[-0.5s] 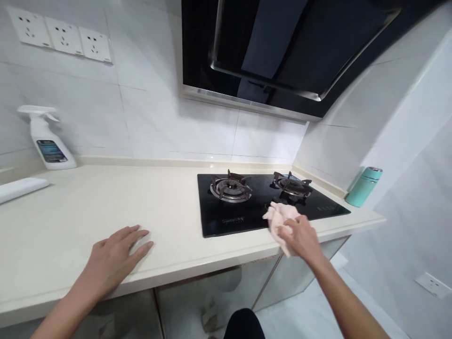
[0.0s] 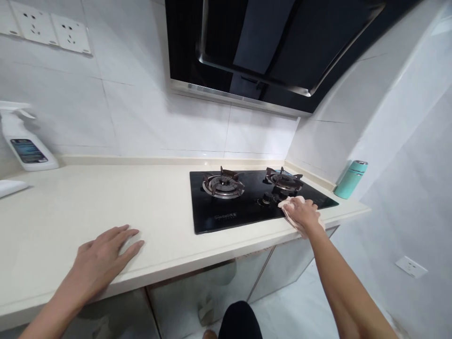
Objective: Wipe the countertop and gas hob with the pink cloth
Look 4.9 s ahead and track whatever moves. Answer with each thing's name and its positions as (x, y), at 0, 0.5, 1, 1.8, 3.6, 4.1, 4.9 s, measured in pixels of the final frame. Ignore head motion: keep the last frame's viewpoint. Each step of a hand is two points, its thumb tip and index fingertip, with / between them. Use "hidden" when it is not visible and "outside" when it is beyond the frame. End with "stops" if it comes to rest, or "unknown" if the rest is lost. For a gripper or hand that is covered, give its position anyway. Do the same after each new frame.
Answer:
pink cloth: (297, 211) (300, 212) (313, 203) (208, 243) (324, 215) (308, 217) (164, 254)
right hand: (286, 203)/(292, 201) (298, 205)/(294, 197) (309, 200)/(314, 196) (204, 251)/(210, 231) (329, 200)/(331, 196) (300, 212)/(301, 205) (139, 283)/(144, 266)

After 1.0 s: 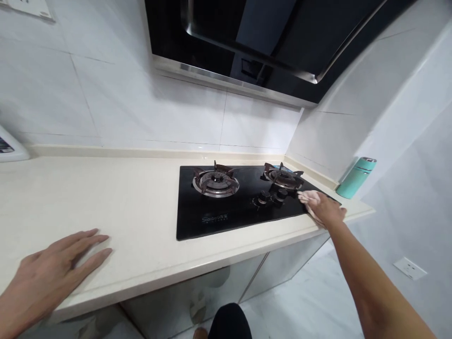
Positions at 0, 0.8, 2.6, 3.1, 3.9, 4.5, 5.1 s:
pink cloth: (314, 203) (192, 251) (326, 217) (308, 219) (137, 266) (268, 236) (214, 246)
right hand: (310, 200)/(316, 196) (185, 262)/(194, 237) (333, 201)/(335, 197) (299, 214)/(301, 205) (96, 308)/(106, 284) (269, 232)/(266, 234) (209, 247)/(210, 247)

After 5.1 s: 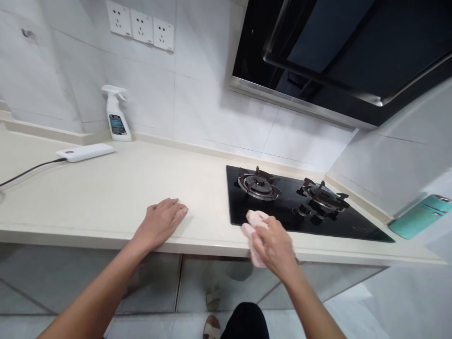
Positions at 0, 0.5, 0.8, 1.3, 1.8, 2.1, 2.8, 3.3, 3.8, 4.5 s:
pink cloth: (257, 235) (214, 215) (206, 210) (210, 204) (218, 173) (220, 166) (219, 204) (216, 242) (229, 243) (29, 228)
left hand: (184, 211)/(186, 212) (179, 206)/(182, 202) (173, 205)/(175, 197) (222, 204)/(220, 197) (224, 172)/(223, 161) (228, 166)/(224, 163) (231, 207)/(227, 199) (224, 249)/(226, 237) (237, 271)/(240, 233) (27, 253)/(24, 215)
right hand: (256, 234)/(255, 234) (213, 193)/(209, 196) (234, 200)/(231, 196) (278, 228)/(273, 220) (277, 236)/(276, 224) (279, 233)/(277, 224) (279, 227)/(275, 221) (279, 228)/(275, 221) (279, 230)/(277, 223) (281, 234)/(278, 225)

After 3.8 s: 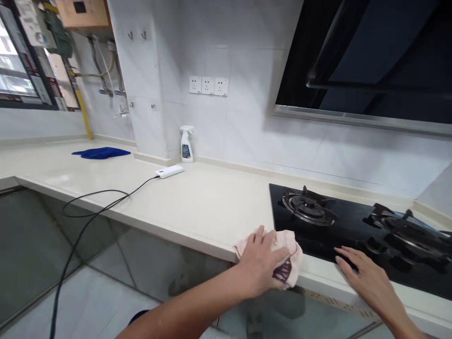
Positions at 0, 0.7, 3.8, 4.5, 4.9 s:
pink cloth: (275, 258) (144, 216) (192, 187) (203, 216) (179, 191)
left hand: (285, 289)/(288, 250) (143, 231)/(143, 208) (202, 176)/(194, 178) (209, 213)/(209, 204) (189, 182)/(184, 180)
right hand: (337, 258)/(333, 250) (340, 264)/(336, 254) (334, 265)/(332, 252) (337, 277)/(331, 259) unknown

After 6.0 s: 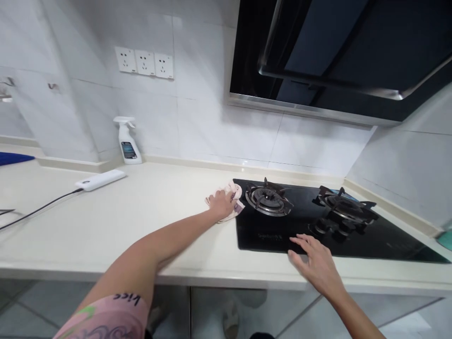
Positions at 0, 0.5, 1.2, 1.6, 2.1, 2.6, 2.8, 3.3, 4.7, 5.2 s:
pink cloth: (227, 202) (243, 268) (222, 290) (115, 278) (112, 273) (155, 235) (181, 232) (225, 304) (298, 237) (197, 265)
left hand: (236, 199)/(233, 195) (248, 282)/(250, 267) (210, 295)/(221, 280) (103, 288)/(116, 263) (117, 270)/(116, 246) (165, 221)/(160, 216) (190, 222)/(187, 213) (230, 274)/(233, 255) (154, 244)/(168, 238) (151, 244)/(168, 237)
right hand: (292, 251)/(291, 241) (292, 251)/(291, 241) (293, 253)/(291, 241) (294, 252)/(291, 240) (292, 252)/(292, 241) (292, 252)/(291, 240) (292, 252)/(290, 239) (316, 250)/(307, 242) (300, 236)/(295, 226) (181, 296)/(194, 259)

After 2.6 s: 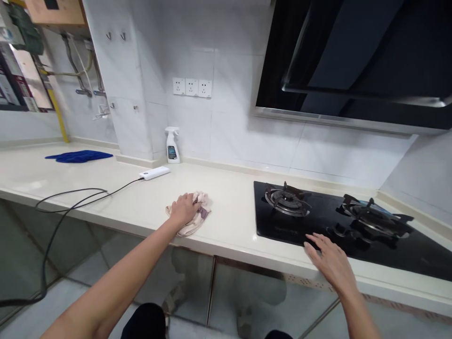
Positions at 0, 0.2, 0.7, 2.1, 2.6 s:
pink cloth: (192, 213) (211, 214) (245, 262) (313, 233) (224, 236)
left hand: (200, 203)/(196, 200) (218, 206)/(215, 201) (250, 241)/(253, 231) (191, 220)/(200, 219) (188, 220)/(200, 218)
right hand: (307, 245)/(307, 237) (306, 245)/(306, 236) (328, 241)/(321, 237) (315, 232)/(311, 224) (212, 254)/(222, 232)

